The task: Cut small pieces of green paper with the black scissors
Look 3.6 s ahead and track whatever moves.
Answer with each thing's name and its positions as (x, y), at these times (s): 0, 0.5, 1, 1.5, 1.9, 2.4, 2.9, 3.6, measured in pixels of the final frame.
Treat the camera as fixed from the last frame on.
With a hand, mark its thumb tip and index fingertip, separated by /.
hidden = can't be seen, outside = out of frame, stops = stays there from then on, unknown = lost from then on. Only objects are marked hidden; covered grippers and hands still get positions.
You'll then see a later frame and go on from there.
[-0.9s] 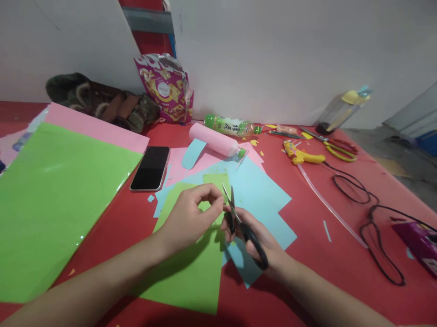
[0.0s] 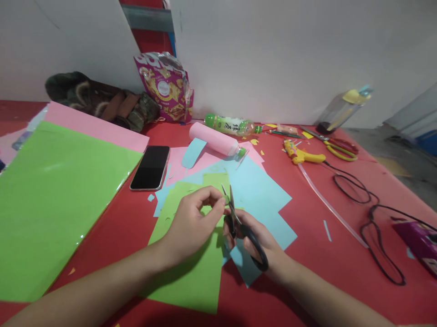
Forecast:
right hand: (246, 240)/(223, 218) (245, 241)/(224, 219) (243, 240)/(224, 219) (239, 237)/(223, 216) (238, 238)/(222, 217) (235, 240)/(223, 216) (240, 239)/(223, 217) (235, 240)/(223, 215)

